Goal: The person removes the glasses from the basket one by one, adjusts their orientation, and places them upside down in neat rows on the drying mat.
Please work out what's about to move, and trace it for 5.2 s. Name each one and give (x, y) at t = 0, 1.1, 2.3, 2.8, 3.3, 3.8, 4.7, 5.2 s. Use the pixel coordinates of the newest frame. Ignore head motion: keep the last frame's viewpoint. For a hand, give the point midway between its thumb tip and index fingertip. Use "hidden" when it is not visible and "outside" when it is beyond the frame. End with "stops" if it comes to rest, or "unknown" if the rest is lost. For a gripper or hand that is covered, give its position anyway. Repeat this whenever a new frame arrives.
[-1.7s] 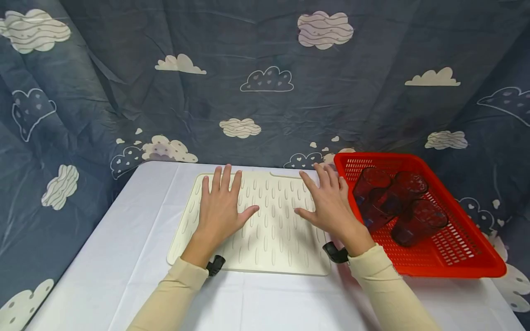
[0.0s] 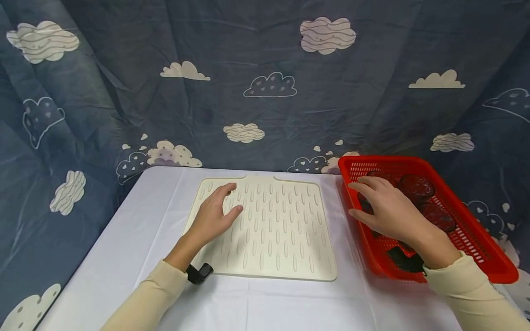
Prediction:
smoky blue drinking glass: (436, 221) (436, 221) (418, 226) (420, 227) (446, 220) (441, 211) (429, 186) (393, 181)
left hand: (248, 194) (283, 193) (311, 201) (313, 206) (317, 199) (322, 204) (327, 209) (315, 200)
right hand: (355, 201) (419, 202) (427, 216) (432, 218) (463, 209) unknown

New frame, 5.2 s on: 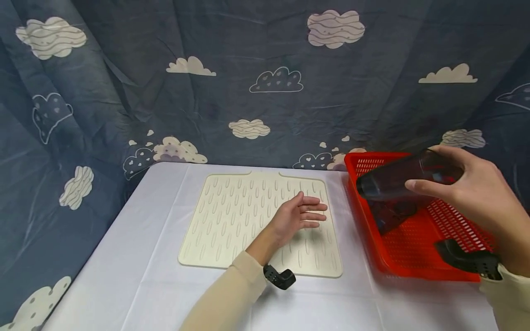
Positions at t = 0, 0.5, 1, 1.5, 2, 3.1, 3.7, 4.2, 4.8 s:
smoky blue drinking glass: (407, 177) (375, 173) (344, 172) (318, 177) (286, 183) (258, 197) (259, 193) (265, 193) (263, 181)
left hand: (321, 197) (309, 194) (288, 193) (274, 191) (260, 190) (247, 199) (247, 194) (252, 184) (256, 167)
right hand: (426, 163) (392, 161) (362, 162) (335, 167) (302, 175) (272, 187) (279, 188) (288, 194) (281, 190)

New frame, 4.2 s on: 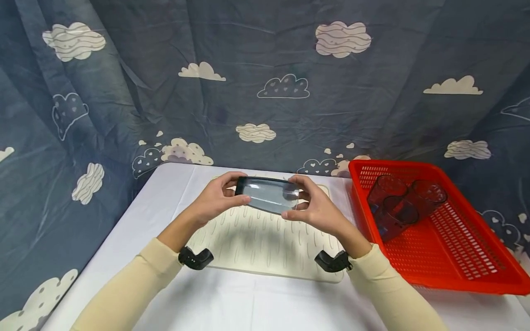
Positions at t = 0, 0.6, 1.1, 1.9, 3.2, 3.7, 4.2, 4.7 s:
smoky blue drinking glass: (269, 195) (267, 183) (266, 182) (254, 182) (222, 179) (217, 182) (223, 181) (224, 182)
left hand: (257, 186) (262, 169) (271, 169) (266, 170) (233, 168) (228, 170) (234, 170) (236, 171)
right hand: (292, 197) (285, 193) (280, 194) (281, 195) (340, 208) (357, 208) (362, 210) (368, 216)

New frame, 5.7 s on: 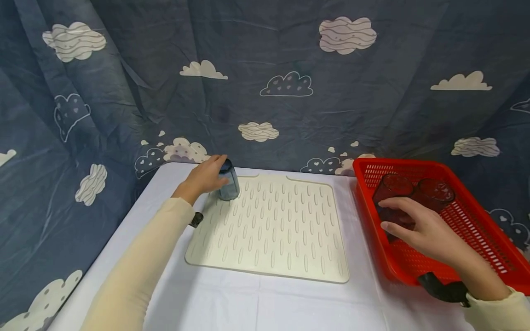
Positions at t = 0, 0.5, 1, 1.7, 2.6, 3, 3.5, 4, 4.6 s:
smoky blue drinking glass: (397, 219) (397, 219) (397, 219) (397, 219) (401, 217) (402, 218) (401, 219) (420, 215) (413, 202)
left hand: (236, 167) (246, 164) (262, 177) (281, 189) (325, 213) (330, 218) (328, 219) (330, 215) (332, 214)
right hand: (386, 215) (402, 209) (409, 203) (412, 199) (405, 205) (407, 209) (405, 217) (433, 204) (425, 191)

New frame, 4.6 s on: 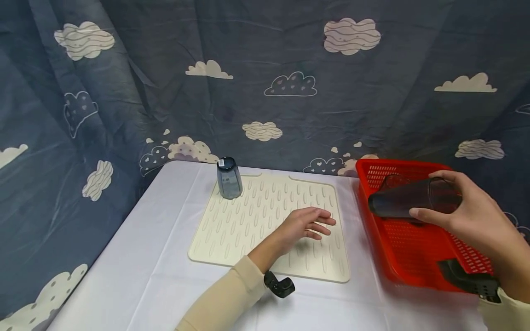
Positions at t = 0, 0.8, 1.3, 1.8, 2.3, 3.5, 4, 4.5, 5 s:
smoky blue drinking glass: (413, 200) (369, 195) (349, 192) (331, 195) (304, 202) (282, 215) (284, 209) (288, 199) (295, 187)
left hand: (334, 214) (310, 205) (298, 208) (286, 207) (273, 208) (274, 217) (273, 208) (277, 189) (289, 174)
right hand: (427, 191) (379, 187) (360, 185) (344, 189) (316, 197) (296, 209) (302, 205) (309, 200) (312, 197)

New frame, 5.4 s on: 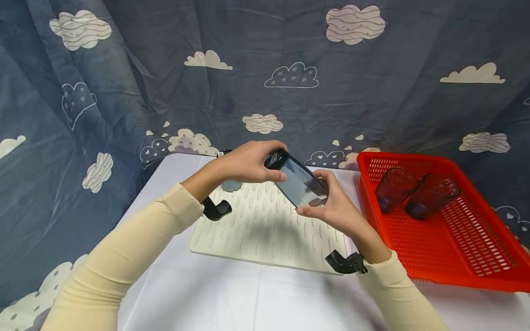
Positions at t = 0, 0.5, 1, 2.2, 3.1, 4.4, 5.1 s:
smoky blue drinking glass: (296, 180) (296, 170) (298, 169) (270, 173) (264, 175) (269, 176) (269, 175)
left hand: (294, 165) (295, 157) (301, 155) (283, 162) (277, 165) (281, 168) (283, 164)
right hand: (312, 190) (311, 181) (310, 181) (330, 195) (359, 203) (375, 207) (376, 209)

